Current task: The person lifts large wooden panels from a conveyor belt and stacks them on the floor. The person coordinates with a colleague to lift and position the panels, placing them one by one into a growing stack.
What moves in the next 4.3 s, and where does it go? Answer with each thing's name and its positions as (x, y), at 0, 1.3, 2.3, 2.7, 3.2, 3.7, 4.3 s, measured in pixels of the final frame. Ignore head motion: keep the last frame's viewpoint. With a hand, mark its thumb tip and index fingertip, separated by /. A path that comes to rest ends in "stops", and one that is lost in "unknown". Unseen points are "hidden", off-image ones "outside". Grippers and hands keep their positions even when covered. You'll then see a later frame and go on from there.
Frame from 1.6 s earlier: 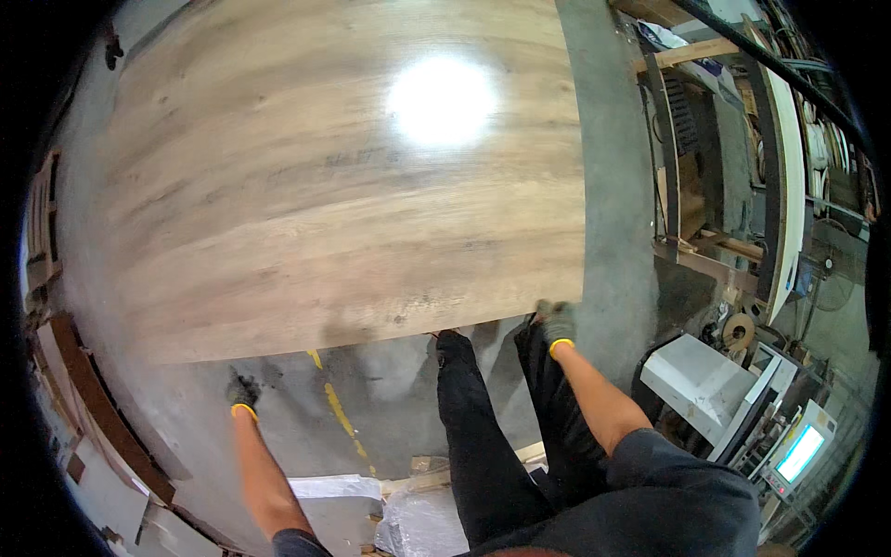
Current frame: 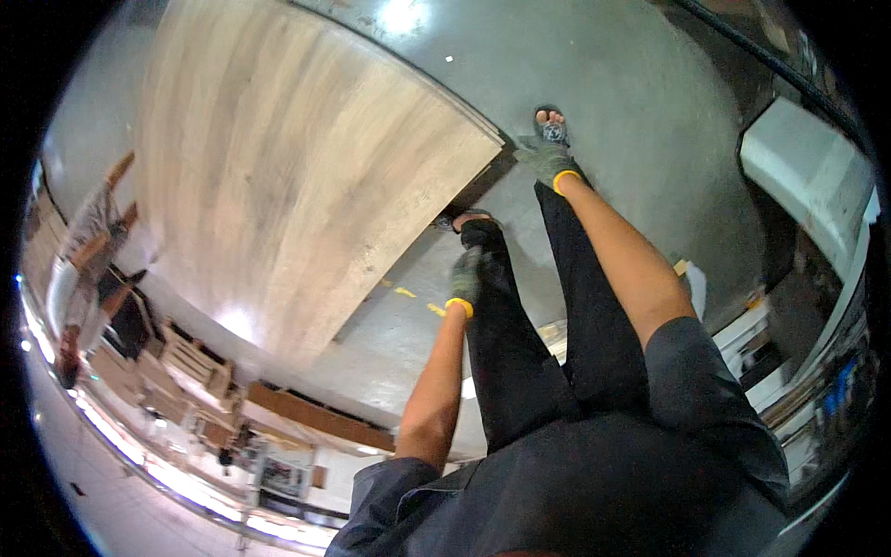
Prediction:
left hand: (475, 256)/(481, 250) (472, 178)/(462, 179) (368, 12)/(360, 19) outside outside unknown
right hand: (517, 155)/(521, 139) (671, 164)/(662, 145) unknown

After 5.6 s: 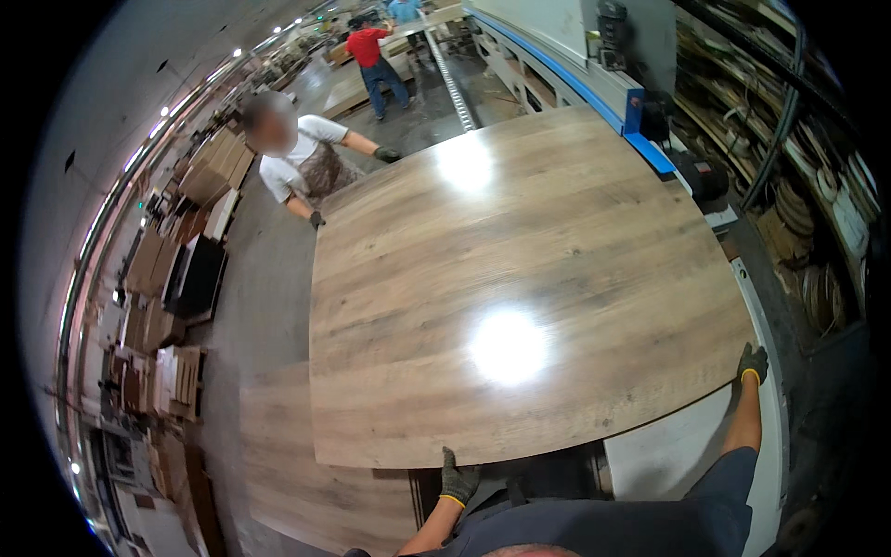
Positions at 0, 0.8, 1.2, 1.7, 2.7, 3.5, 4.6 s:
large wood-grain panel: (508, 285) (545, 374) (513, 439) (411, 504) (345, 491) (395, 484) (381, 526)
left hand: (446, 448)/(461, 443) (462, 509)/(474, 501) (424, 521)/(437, 514) (365, 522)/(377, 518) (332, 530)/(343, 527) (348, 544)/(354, 546) outside
right hand: (748, 345)/(763, 350) (756, 395)/(751, 405) (735, 433)/(731, 444) (678, 491)/(671, 494) (546, 524)/(561, 519) (502, 539)/(519, 535) (461, 552)/(470, 546)

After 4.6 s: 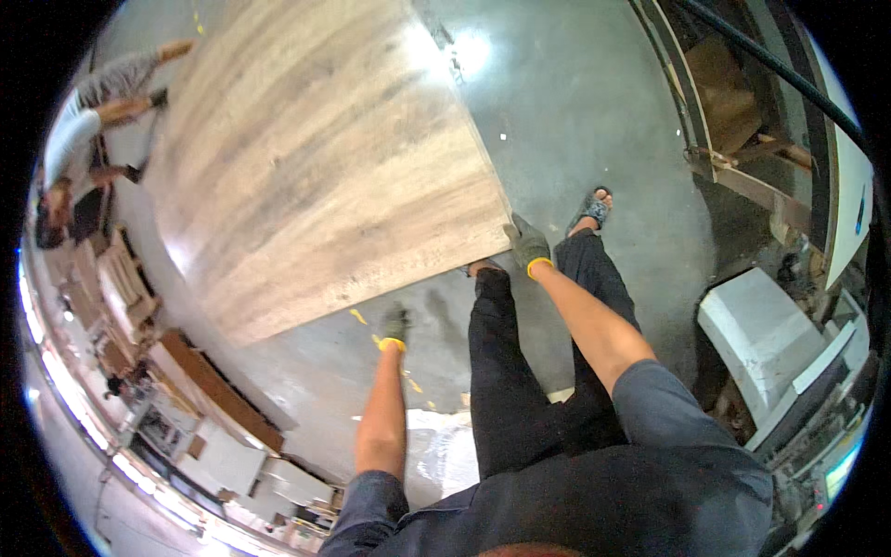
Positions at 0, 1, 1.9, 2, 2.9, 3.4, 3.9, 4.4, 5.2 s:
large wood-grain panel: (327, 160) (158, 84) stops
left hand: (399, 314)/(397, 307) (590, 171)/(569, 174) unknown
right hand: (507, 226)/(514, 214) (698, 302)/(700, 286) unknown

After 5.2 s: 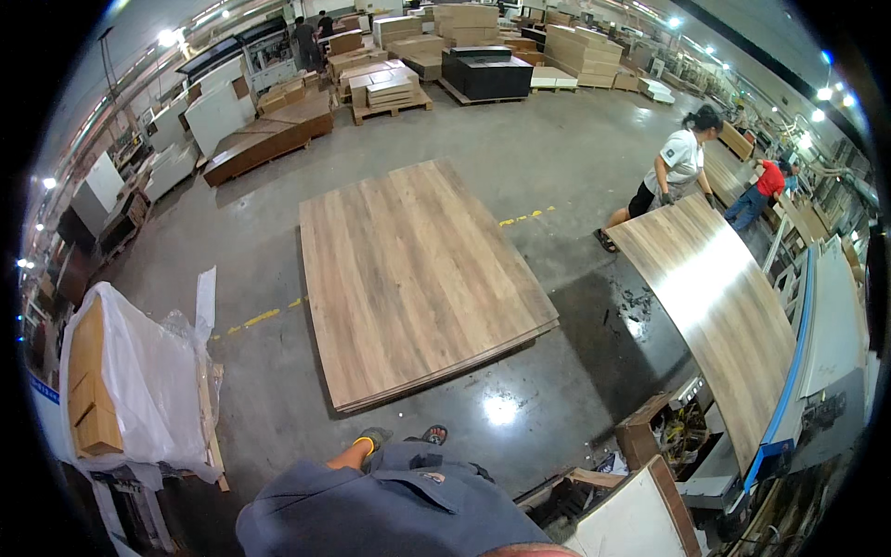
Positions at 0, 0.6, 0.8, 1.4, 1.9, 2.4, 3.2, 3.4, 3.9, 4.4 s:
large wood-grain panel: (710, 299) (710, 299) (710, 299) (710, 299) (748, 404) (720, 404) (640, 441) (630, 445) (497, 382) (395, 309)
left hand: (389, 436)/(390, 434) (391, 428)/(392, 425) (386, 428)/(395, 423) (536, 340)/(546, 360) (537, 353)/(537, 369) (519, 394)/(524, 408) (456, 383)/(459, 392) (434, 372)/(438, 382) (374, 334)/(376, 340) (330, 273)/(330, 281)
right hand: (567, 495)/(581, 495) (541, 502)/(540, 508) (536, 522)/(538, 525) (610, 527)/(617, 532) outside outside outside outside outside outside

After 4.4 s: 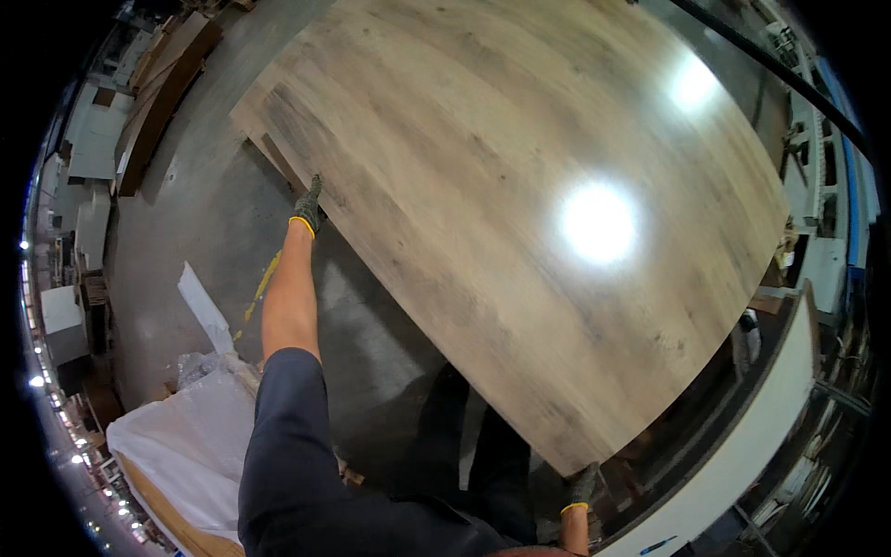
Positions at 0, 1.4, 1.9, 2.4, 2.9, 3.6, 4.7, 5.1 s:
large wood-grain panel: (522, 188) (442, 155) (441, 152) (458, 99) stops
left hand: (318, 176)/(323, 185) (415, 273)/(383, 237) (398, 281)/(368, 243) (429, 356)/(426, 340) (502, 392)/(505, 377) (490, 370)/(480, 366) (587, 284)/(583, 278) (536, 296)/(530, 294)
right hand: (596, 463)/(588, 456) (476, 320)/(488, 327) (467, 318)/(473, 317) (501, 395)/(504, 389) (588, 436)/(592, 426) (718, 442)/(721, 435) (689, 465)/(696, 466) (675, 450)/(694, 454)

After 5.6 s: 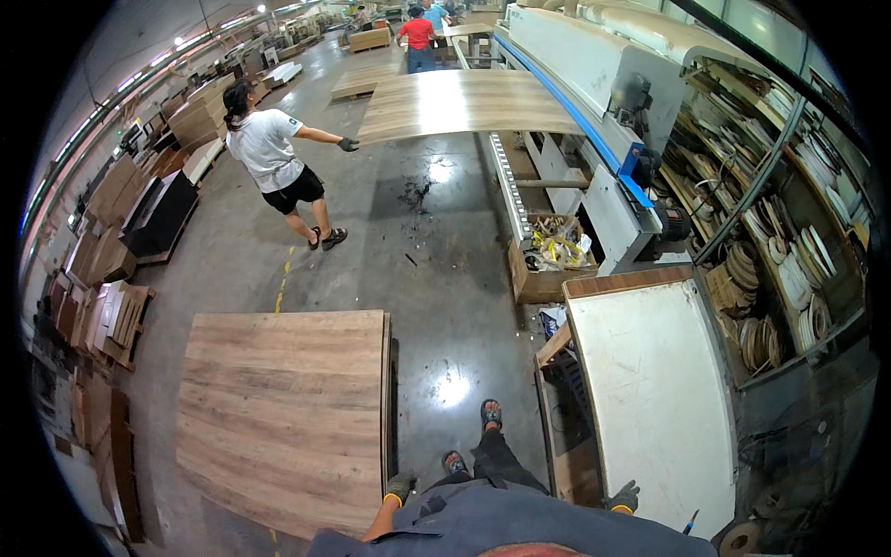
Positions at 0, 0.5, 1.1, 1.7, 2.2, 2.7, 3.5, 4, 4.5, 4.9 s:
large wood-grain panel: (466, 103) (466, 103) (466, 103) (466, 103) (466, 103) (466, 103) (466, 103) (626, 243) (721, 158) (610, 138)
left hand: (414, 478)/(415, 478) (417, 489)/(416, 483) (419, 491)/(418, 488) (422, 488)/(420, 485) (424, 487)/(421, 484) (423, 485)/(420, 484) (426, 440)/(434, 443) (426, 374)/(455, 366) (407, 384)/(431, 382) (417, 402)/(437, 398)
right hand: (603, 501)/(638, 481) (602, 502)/(638, 480) (604, 503)/(638, 482) (604, 501)/(640, 480) (603, 502)/(639, 480) (603, 501)/(639, 479) (606, 501)/(640, 480) (626, 466)/(639, 466) (677, 357)/(672, 351) (652, 367)/(635, 361)

